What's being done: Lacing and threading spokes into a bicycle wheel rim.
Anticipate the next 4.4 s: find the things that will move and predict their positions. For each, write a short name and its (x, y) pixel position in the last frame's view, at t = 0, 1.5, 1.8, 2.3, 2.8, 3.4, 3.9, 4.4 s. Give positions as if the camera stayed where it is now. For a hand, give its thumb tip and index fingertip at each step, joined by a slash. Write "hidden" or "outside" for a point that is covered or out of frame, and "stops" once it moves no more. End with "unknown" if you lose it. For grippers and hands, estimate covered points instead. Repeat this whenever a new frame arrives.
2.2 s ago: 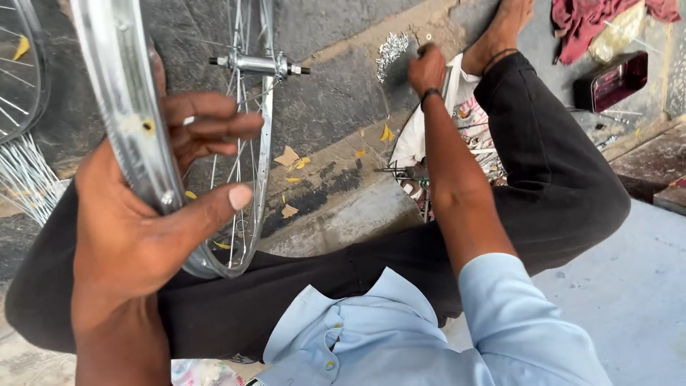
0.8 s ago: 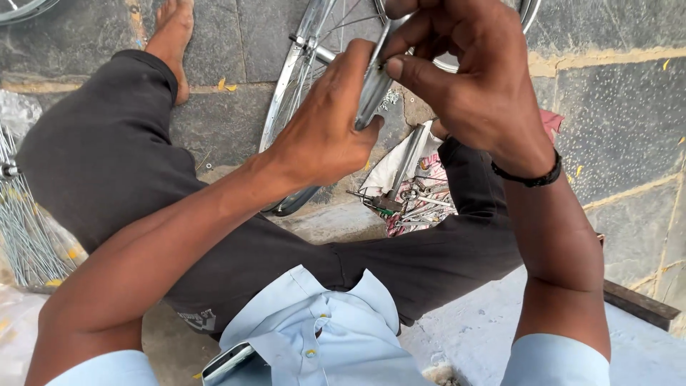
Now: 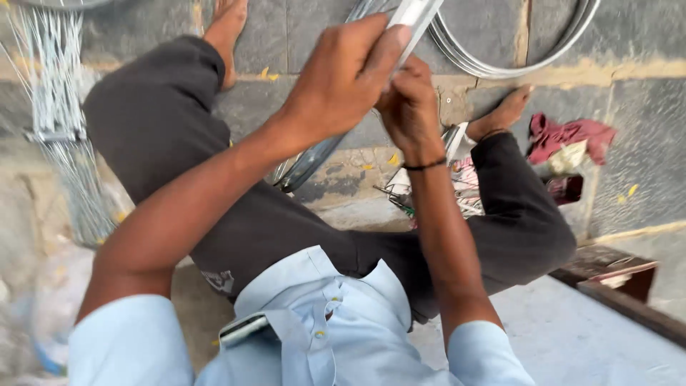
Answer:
silver bicycle wheel with hub and spokes: (359, 64) (393, 86) (399, 83) (377, 73) (382, 73) (375, 71) (394, 67) (435, 27)
left hand: (398, 37)/(388, 58) (416, 55)/(412, 32) (395, 46)/(390, 27) (373, 18)/(379, 20) (373, 57)/outside (349, 42)/(374, 20) (349, 122)/(348, 70) (428, 86)/(413, 14)
right hand: (398, 67)/(383, 57) (371, 49)/(344, 52) (397, 65)/(382, 33) (381, 57)/(351, 77) (397, 72)/(362, 82) (394, 69)/(356, 78) (420, 49)/(378, 61) (428, 98)/(432, 100)

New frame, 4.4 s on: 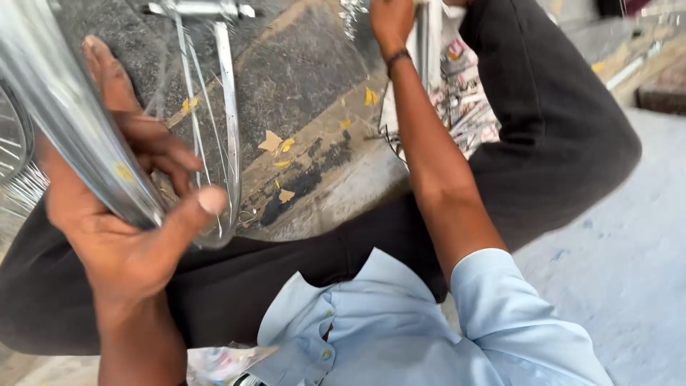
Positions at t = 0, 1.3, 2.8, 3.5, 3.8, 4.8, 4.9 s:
silver bicycle wheel with hub and spokes: (139, 96) (62, 166) (147, 195) (154, 229) (206, 188) (209, 189) (221, 199)
left hand: (210, 180)/(84, 124) (175, 211)/(67, 152) (229, 193)/(177, 179) (116, 286)/(40, 290) (129, 277)/(132, 271) (131, 288)/(131, 279) (153, 274)/(136, 271)
right hand: outside outside (168, 193)/(164, 188) (140, 239)/(103, 217) (166, 242)/(137, 216) (158, 236)/(142, 228) (178, 266)/(149, 223)

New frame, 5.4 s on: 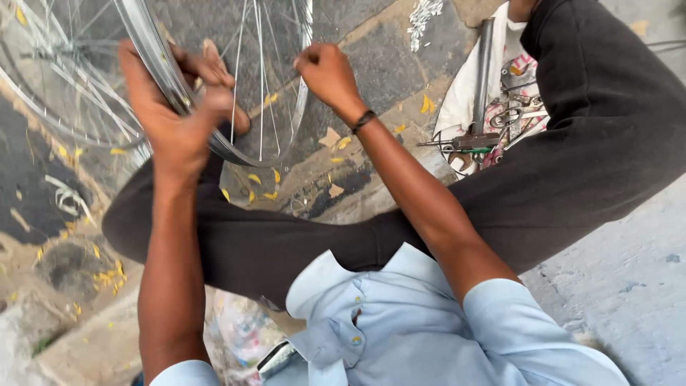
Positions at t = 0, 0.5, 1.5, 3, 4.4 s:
silver bicycle wheel with hub and spokes: (220, 64) (193, 18) (225, 30) (193, 45) (172, 106)
left hand: (226, 84)/(187, 61) (231, 47)/(159, 5) (225, 53)/outside (246, 89)/(197, 50) (139, 97)/(119, 49)
right hand: (304, 46)/(308, 33) (282, 2)/(294, 7) (244, 4)/outside outside (202, 82)/(178, 63)

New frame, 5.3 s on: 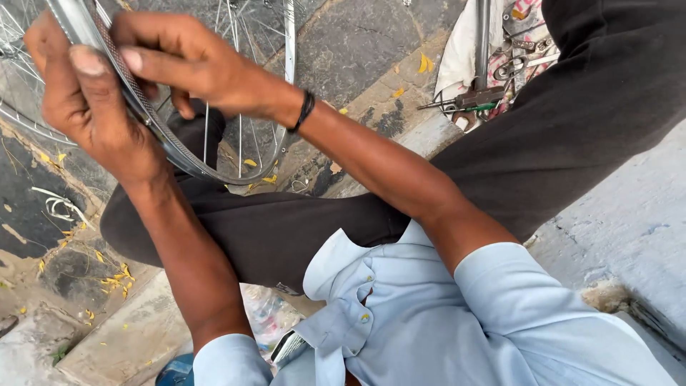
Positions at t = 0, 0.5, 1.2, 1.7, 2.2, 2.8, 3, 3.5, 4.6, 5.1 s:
silver bicycle wheel with hub and spokes: (193, 64) (201, 63) (167, 31) (146, 55) (171, 96) (173, 89) (131, 136) (171, 95) (167, 83) (170, 83)
left hand: (95, 65)/(104, 20) (215, 86)/(149, 54) (196, 83)/(139, 67) (212, 78)/(149, 62) (239, 86)/(177, 71) (127, 78)/(69, 44) (74, 124)/(54, 74) (70, 107)/(71, 72) (71, 89)/(48, 51) (88, 102)/(62, 53)
right hand: (130, 52)/(132, 78) outside/(135, 5) outside outside (169, 87)/(167, 80) (197, 31)/(192, 26) (143, 97)/(90, 64) (123, 85)/(111, 89) (137, 46)/(133, 44) unknown

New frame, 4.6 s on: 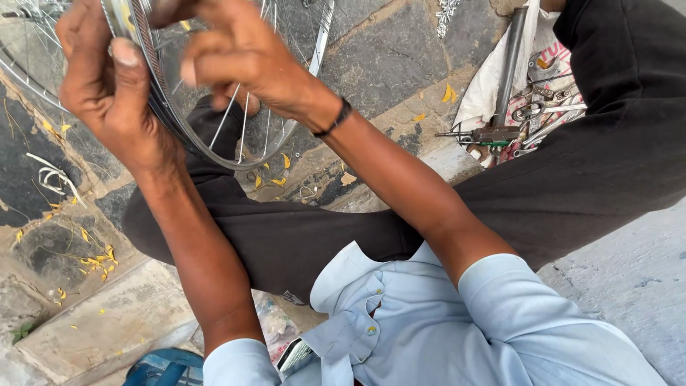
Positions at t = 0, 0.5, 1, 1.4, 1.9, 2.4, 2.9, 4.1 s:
silver bicycle wheel with hub and spokes: (220, 59) (230, 57) (240, 52) (245, 47) (245, 44) (248, 42) (247, 26) (234, 49)
left hand: (135, 42)/(118, 1) (150, 58)/(132, 6) (113, 27)/outside (248, 31)/outside (266, 36)/outside (271, 42)/outside (284, 54)/outside (300, 84)/(254, 46)

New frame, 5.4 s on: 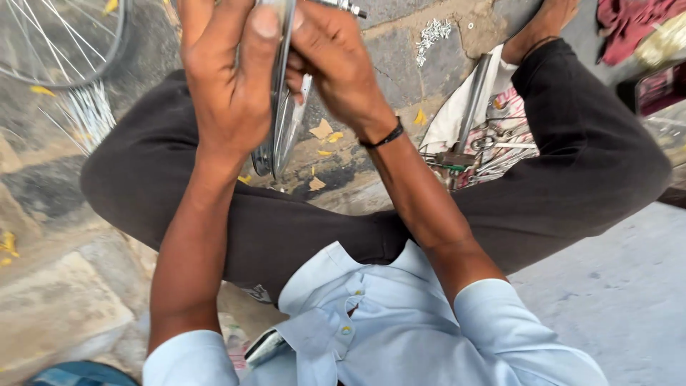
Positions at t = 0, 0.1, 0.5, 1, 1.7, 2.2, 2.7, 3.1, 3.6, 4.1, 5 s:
silver bicycle wheel with hub and spokes: (284, 64) (293, 64) (299, 76) (313, 74) (315, 75) (327, 78) (325, 49) outside (306, 7) (261, 49) (261, 58)
left hand: (270, 19)/outside (266, 24)/outside (279, 32)/(289, 11) (293, 41)/outside (286, 52)/outside (297, 47)/outside (351, 80)/outside (321, 71)/(271, 21) (343, 80)/(306, 35) (328, 94)/(295, 56) (251, 62)/(241, 15)
right hand: (309, 10)/(291, 44) (292, 36)/(266, 22) (295, 23)/(296, 57) (330, 44)/(303, 69) (331, 53)/(305, 80) (338, 54)/(310, 79) (431, 57)/(434, 60) (413, 63)/(416, 54) (442, 23)/(445, 8) (293, 68)/(279, 18) (289, 51)/(262, 28)

